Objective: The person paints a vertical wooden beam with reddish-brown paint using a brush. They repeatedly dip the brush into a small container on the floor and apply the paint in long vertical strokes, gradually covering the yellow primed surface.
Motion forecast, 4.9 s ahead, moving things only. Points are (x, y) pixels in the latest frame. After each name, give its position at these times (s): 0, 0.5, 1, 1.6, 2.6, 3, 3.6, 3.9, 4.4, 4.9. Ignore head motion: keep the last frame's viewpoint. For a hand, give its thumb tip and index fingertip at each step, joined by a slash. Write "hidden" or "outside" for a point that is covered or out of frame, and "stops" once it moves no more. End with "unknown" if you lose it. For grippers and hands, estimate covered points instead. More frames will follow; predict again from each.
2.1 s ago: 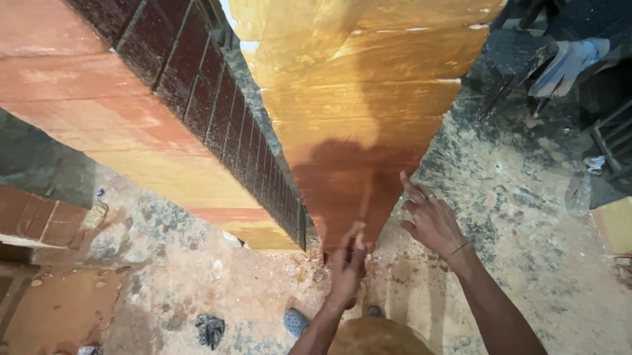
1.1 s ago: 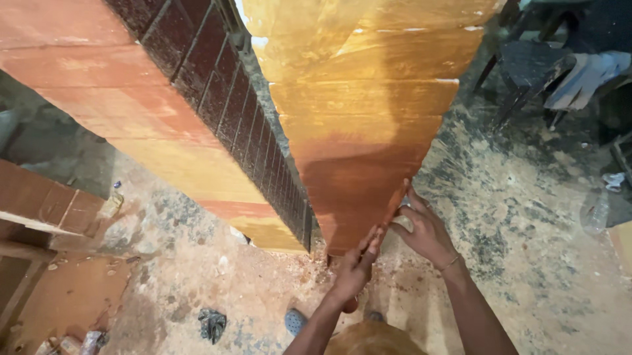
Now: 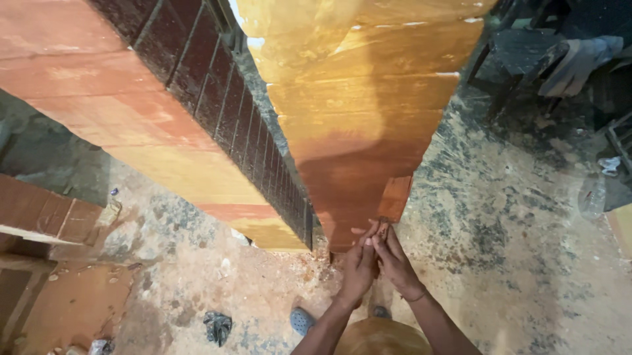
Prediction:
wide flat paintbrush: (390, 211) (403, 191) (370, 196) (333, 205) (317, 194) (485, 193) (329, 188) (459, 194) stops
left hand: (371, 239)/(379, 223) (322, 204)/(314, 180) (313, 184)/(294, 153) (311, 186)/(297, 156) (286, 183)/(285, 168) (299, 194)/(286, 170) (296, 208)/(288, 186) (308, 226)/(305, 197) (354, 305)/(387, 279) (357, 299)/(394, 270)
right hand: (377, 236)/(370, 218) (385, 213)/(383, 199) (375, 225)/(374, 214) (342, 230)/(340, 220) (331, 233)/(327, 217) (469, 219)/(479, 207) (339, 224)/(335, 204) (446, 235)/(452, 221) (439, 228)/(453, 214) (439, 231)/(455, 214)

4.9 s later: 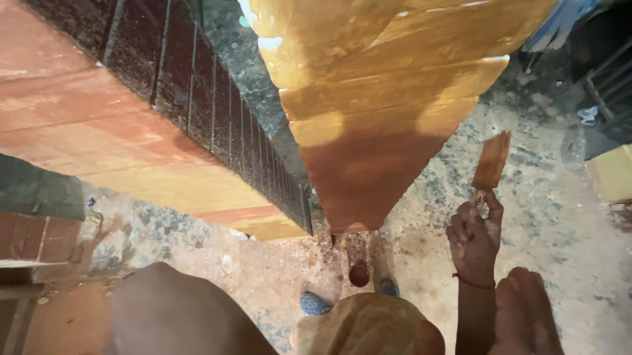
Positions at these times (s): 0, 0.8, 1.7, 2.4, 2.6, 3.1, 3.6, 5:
wide flat paintbrush: (488, 174) (333, 202) (343, 189) (435, 173) (324, 205) (488, 186) (326, 207) (443, 188)
left hand: (419, 322)/(458, 285) (322, 191)/(287, 149) (297, 191)/(282, 152) (305, 192)/(298, 160) (293, 194)/(293, 164) (304, 189)/(297, 163) (291, 178)/(300, 158) (295, 188)/(304, 165)
right hand: (472, 215)/(487, 195) (345, 228)/(343, 210) (355, 226)/(352, 205) (424, 215)/(433, 189) (347, 239)/(342, 223) (470, 215)/(478, 199) (340, 237)/(334, 221) (424, 220)/(436, 201)

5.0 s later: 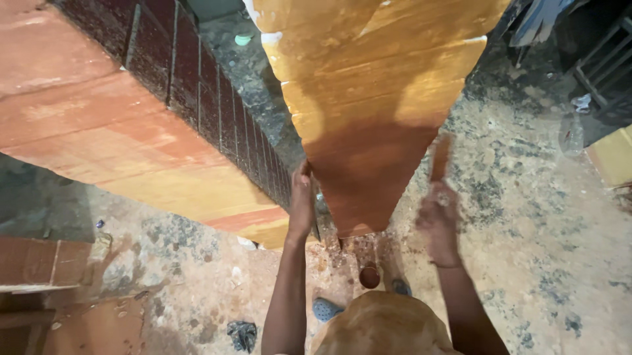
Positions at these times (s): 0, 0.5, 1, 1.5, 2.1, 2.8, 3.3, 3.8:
wide flat paintbrush: (439, 170) (396, 167) (361, 175) (361, 176) (344, 215) (367, 174) (415, 151) (406, 202)
left hand: (302, 176)/(309, 157) (297, 172)/(309, 156) (309, 176)/(301, 157) (294, 174)/(308, 156) (301, 175)/(308, 157) (304, 170)/(308, 157) (306, 167)/(306, 158) (314, 170)/(308, 159)
right hand: (424, 200)/(434, 183) (407, 202)/(407, 187) (360, 210)/(363, 193) (375, 214)/(372, 187) (353, 235)/(351, 216) (368, 210)/(369, 190) (423, 200)/(429, 167) (407, 229)/(411, 209)

